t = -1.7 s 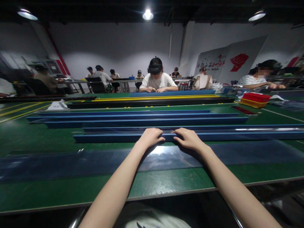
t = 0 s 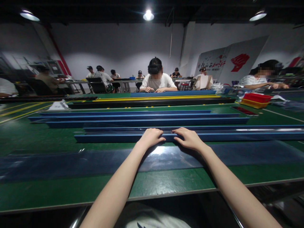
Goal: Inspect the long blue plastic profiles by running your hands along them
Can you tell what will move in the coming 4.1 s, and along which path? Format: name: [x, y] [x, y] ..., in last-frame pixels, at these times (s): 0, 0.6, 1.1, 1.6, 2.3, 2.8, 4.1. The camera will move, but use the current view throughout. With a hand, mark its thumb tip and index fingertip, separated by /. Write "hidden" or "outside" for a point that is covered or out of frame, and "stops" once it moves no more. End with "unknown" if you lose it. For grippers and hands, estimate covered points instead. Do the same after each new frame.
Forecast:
right hand: [175, 138]/[172, 133] [175, 138]/[172, 133] [176, 138]/[172, 134] [176, 137]/[172, 134] [176, 137]/[174, 135] [176, 138]/[173, 134] [176, 136]/[180, 139]

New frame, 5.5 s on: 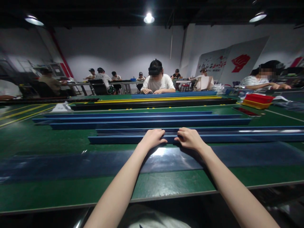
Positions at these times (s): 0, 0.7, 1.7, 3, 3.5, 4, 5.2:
right hand: [176, 138]/[180, 139] [182, 138]/[185, 138] [177, 138]/[182, 139] [176, 138]/[176, 137] [176, 138]/[175, 137] [176, 139]/[173, 135] [176, 138]/[173, 135]

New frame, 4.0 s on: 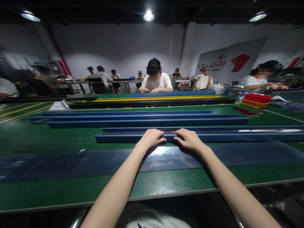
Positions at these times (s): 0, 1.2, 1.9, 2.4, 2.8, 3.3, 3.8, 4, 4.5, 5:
right hand: [175, 138]/[172, 134] [175, 138]/[172, 134] [175, 138]/[172, 134] [175, 138]/[172, 134] [175, 138]/[173, 135] [175, 138]/[174, 136] [174, 138]/[175, 138] stops

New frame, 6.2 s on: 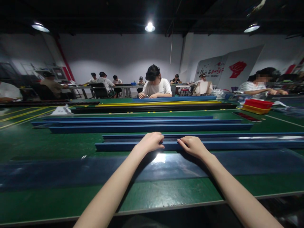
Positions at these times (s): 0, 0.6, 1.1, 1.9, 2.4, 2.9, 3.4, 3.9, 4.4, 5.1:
long blue plastic channel profile: [206, 142] [203, 142] [200, 143] [200, 144] [198, 144] stops
left hand: [163, 147]/[161, 143] [156, 148]/[152, 143] [145, 147]/[142, 144] [145, 147]/[141, 145] [145, 147]/[141, 145] [143, 148]/[139, 144] stops
right hand: [178, 140]/[182, 146] [176, 139]/[181, 147] [162, 137]/[168, 144] [153, 141]/[158, 146] [152, 142]/[157, 146] [151, 143]/[157, 146] [150, 144]/[157, 146] [150, 144]/[156, 146] stops

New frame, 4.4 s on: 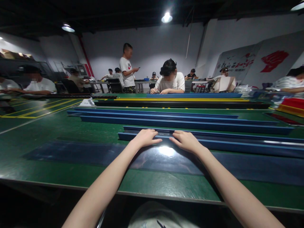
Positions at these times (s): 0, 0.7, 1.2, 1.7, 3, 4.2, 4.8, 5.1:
long blue plastic channel profile: [224, 143] [224, 143] [224, 143] [223, 143] [224, 143] [229, 144] stops
left hand: [162, 140]/[156, 138] [162, 140]/[156, 138] [160, 140]/[155, 138] [159, 139]/[152, 137] [161, 141]/[156, 140] [158, 142]/[153, 139] [157, 142]/[149, 141] [159, 142]/[151, 140]
right hand: [170, 138]/[173, 141] [170, 140]/[173, 141] [170, 140]/[173, 141] [170, 141]/[174, 142] [172, 141]/[178, 145] [172, 141]/[178, 143] [172, 141]/[177, 143] [170, 142]/[175, 143]

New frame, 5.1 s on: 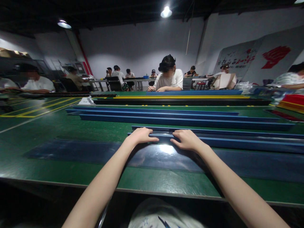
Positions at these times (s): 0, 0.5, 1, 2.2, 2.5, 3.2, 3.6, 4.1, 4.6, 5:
left hand: [159, 140]/[151, 138] [159, 140]/[151, 137] [159, 140]/[151, 137] [150, 143]/[146, 136] [147, 143]/[144, 136] [145, 142]/[141, 135] [143, 141]/[138, 136] stops

